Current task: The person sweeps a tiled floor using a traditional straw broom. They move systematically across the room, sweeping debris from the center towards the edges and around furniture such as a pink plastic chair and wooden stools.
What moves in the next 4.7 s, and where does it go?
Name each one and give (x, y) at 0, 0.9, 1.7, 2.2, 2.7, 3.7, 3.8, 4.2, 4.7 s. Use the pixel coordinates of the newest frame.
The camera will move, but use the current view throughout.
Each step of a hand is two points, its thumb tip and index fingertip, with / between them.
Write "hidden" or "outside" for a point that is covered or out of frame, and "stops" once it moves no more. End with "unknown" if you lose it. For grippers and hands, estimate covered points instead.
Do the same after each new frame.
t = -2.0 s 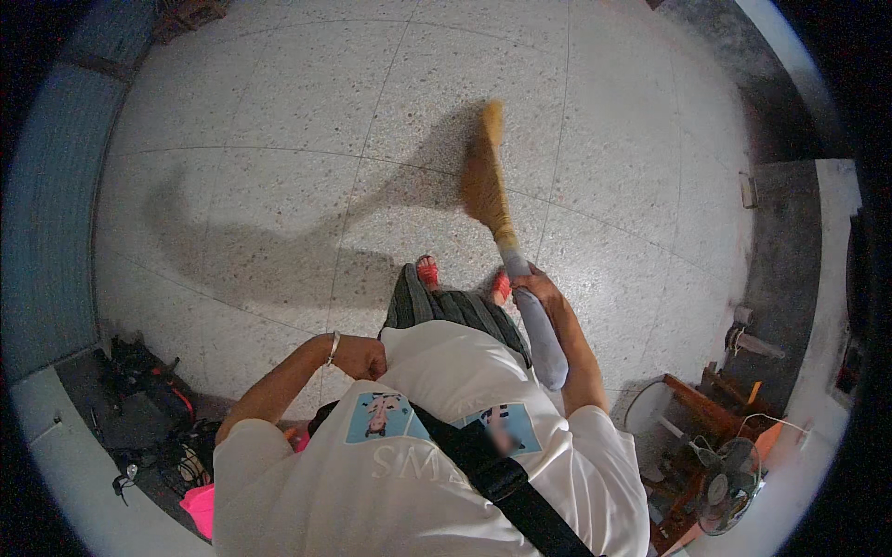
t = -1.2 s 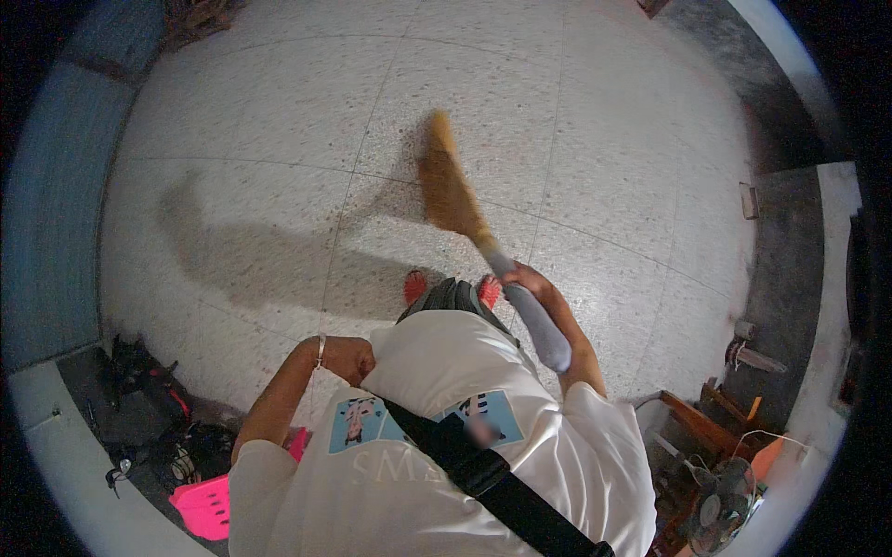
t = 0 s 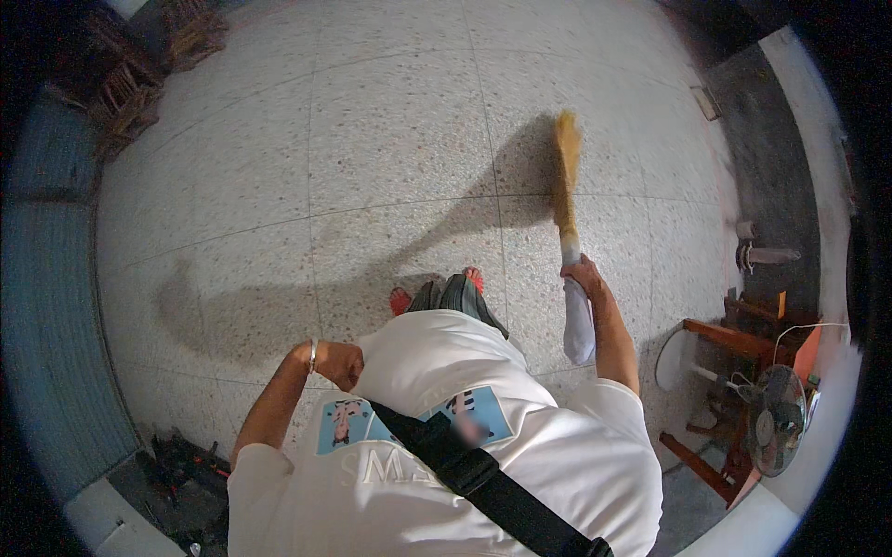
straw broom with grey wrapped handle: (569, 240) (556, 237) (471, 216) (465, 156) (353, 176) (426, 146) (430, 149) (545, 138) (412, 127)
left hand: (344, 389)/(343, 387) (361, 383)/(360, 380) (342, 344)/(342, 343) (301, 310)/(299, 307) (317, 326)/(316, 321) (282, 266)/(281, 261) (280, 261)/(279, 257) (274, 266)/(270, 261) (271, 258)/(271, 254)
right hand: (561, 273)/(567, 267) (559, 273)/(561, 267) (496, 252)/(491, 237) (475, 196)/(480, 185) (379, 191)/(382, 191) (449, 185)/(453, 168) (454, 188)/(456, 175) (539, 176)/(547, 171) (434, 166)/(437, 154)

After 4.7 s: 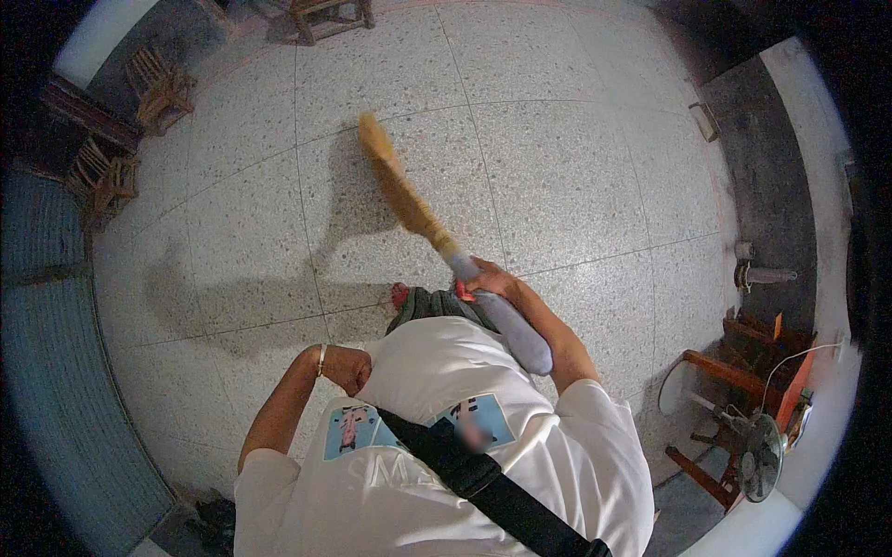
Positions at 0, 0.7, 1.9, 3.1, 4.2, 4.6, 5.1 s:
straw broom with grey wrapped handle: (445, 245) (503, 229) (527, 138) (529, 146) (435, 103) (352, 108) (465, 67)
left hand: (348, 394)/(347, 390) (314, 393)/(311, 388) (345, 277)/(335, 271) (291, 220)/(286, 211) (271, 236)/(268, 231) (288, 204)/(292, 201) (326, 124)/(321, 115)
right hand: (469, 287)/(467, 267) (506, 274)/(508, 261) (539, 162)/(537, 166) (522, 170)/(523, 168) (438, 130)/(444, 128) (370, 121)/(372, 126) (480, 82)/(479, 87)

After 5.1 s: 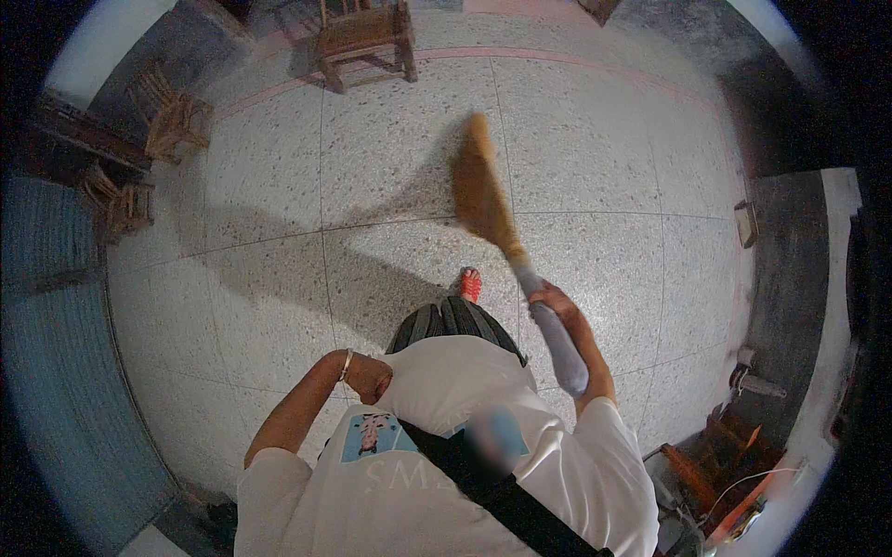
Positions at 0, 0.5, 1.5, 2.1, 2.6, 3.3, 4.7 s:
straw broom with grey wrapped handle: (519, 258) (573, 245) (492, 212) (473, 233) (591, 253) (500, 185) (630, 165)
left hand: (366, 402)/(361, 396) (348, 364)/(345, 357) (312, 346)/(313, 340) (314, 335)/(317, 330) (337, 341)/(344, 337) (367, 288)/(367, 283) (427, 171)/(431, 172)
right hand: (528, 297)/(526, 286) (562, 279)/(566, 271) (485, 248)/(488, 241) (484, 273)/(479, 272) (577, 275)/(576, 273) (510, 218)/(508, 220) (625, 187)/(625, 188)

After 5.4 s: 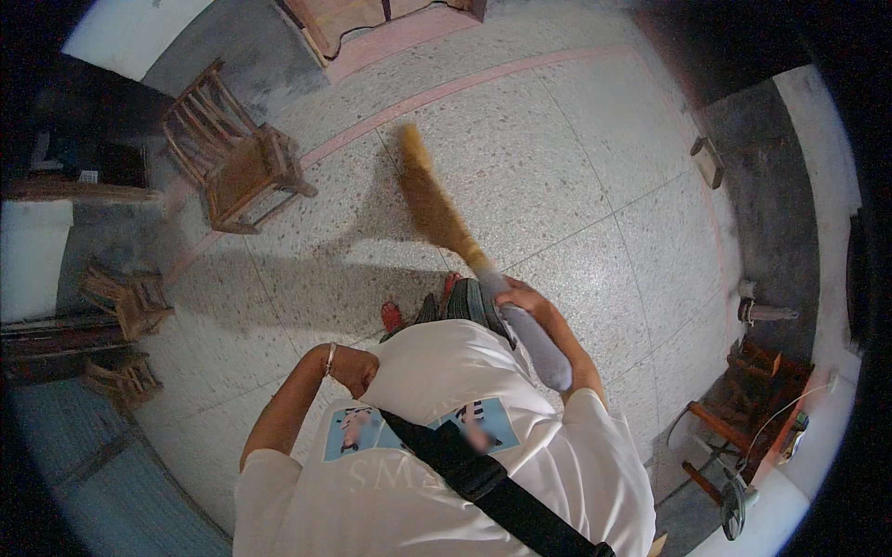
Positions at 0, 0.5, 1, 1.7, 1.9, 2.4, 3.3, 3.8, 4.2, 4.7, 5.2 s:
straw broom with grey wrapped handle: (477, 259) (521, 215) (348, 163) (476, 122) (445, 121) (545, 49) (585, 153) (587, 159) (536, 174) (572, 116) (570, 150)
left hand: (357, 400)/(354, 395) (343, 371)/(342, 367) (281, 295)/(286, 293) (267, 247)/(271, 246) (274, 223)/(280, 223) (320, 184)/(329, 187) (384, 76)/(390, 81) (519, 57)/(526, 69) (533, 103)/(509, 118) (536, 50)/(529, 66) (553, 58)/(539, 77)
right hand: (497, 301)/(494, 284) (524, 254)/(525, 236) (368, 191)/(369, 193) (467, 146)/(475, 145) (449, 150)/(453, 145) (571, 75)/(560, 75) (573, 173)/(576, 175) (566, 155)/(567, 165) (517, 174)/(510, 179) (548, 95)/(543, 128) (557, 121)/(543, 139)

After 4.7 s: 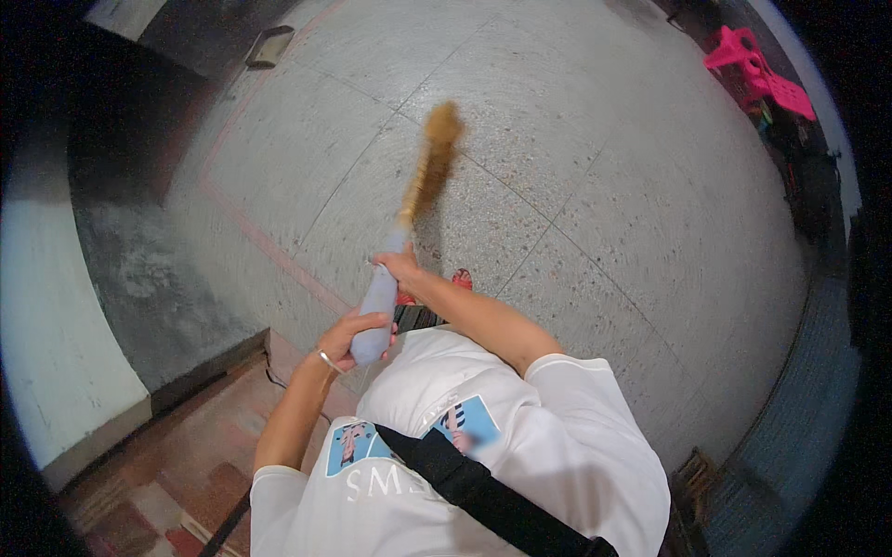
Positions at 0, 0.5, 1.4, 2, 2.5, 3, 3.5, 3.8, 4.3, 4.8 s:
straw broom with grey wrapped handle: (401, 228) (458, 220) (396, 170) (524, 185) (489, 120) (517, 142) (402, 102) (435, 139) (372, 98) (589, 119)
left hand: (385, 317)/(390, 307) (385, 296)/(402, 293) (325, 266)/(344, 254) (466, 201)/(474, 219) (466, 192)/(474, 203) (469, 155)/(478, 172) (373, 160)/(380, 175) (366, 179)/(376, 194) (368, 153)/(375, 166) (548, 124)/(545, 140)
right hand: (377, 258)/(406, 242) (415, 240)/(434, 243) (364, 200)/(385, 199) (479, 195)/(495, 200) (459, 151)/(471, 146) (483, 156)/(498, 159) (375, 136)/(399, 132) (396, 167)/(423, 171) (359, 134)/(374, 128) (556, 128)/(570, 138)

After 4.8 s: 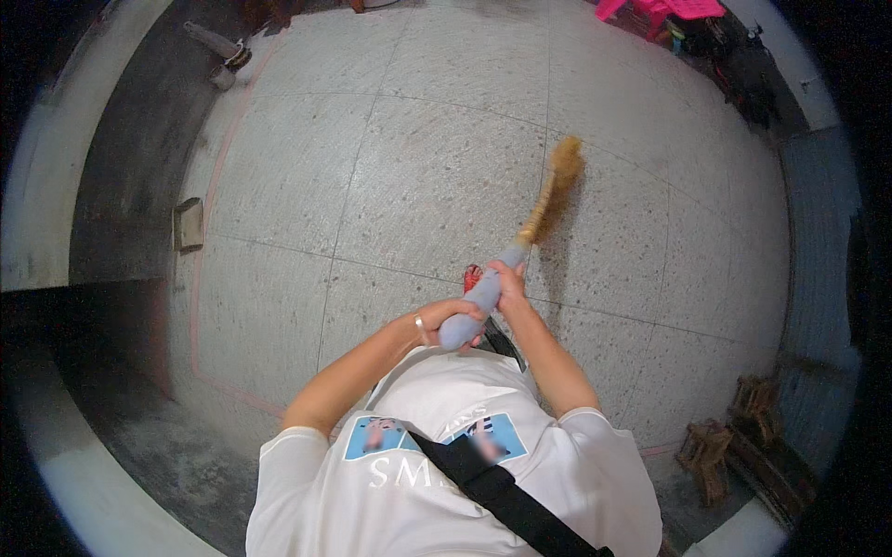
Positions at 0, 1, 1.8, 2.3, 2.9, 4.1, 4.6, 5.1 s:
straw broom with grey wrapped handle: (519, 246) (491, 162) (340, 164) (530, 99) (474, 65) (369, 51) (423, 60) (408, 17)
left hand: (478, 312)/(482, 320) (479, 227)/(483, 236) (370, 214)/(381, 223) (515, 128)/(519, 142) (505, 86)/(508, 99) (400, 59)/(409, 72) (399, 66)/(412, 78) (427, 22)/(428, 35)
right hand: (488, 263)/(506, 255) (467, 196)/(486, 188) (342, 202)/(359, 189) (509, 127)/(522, 129) (464, 97)/(467, 98) (370, 83)/(377, 84) (411, 90)/(433, 92) (405, 44)/(411, 48)

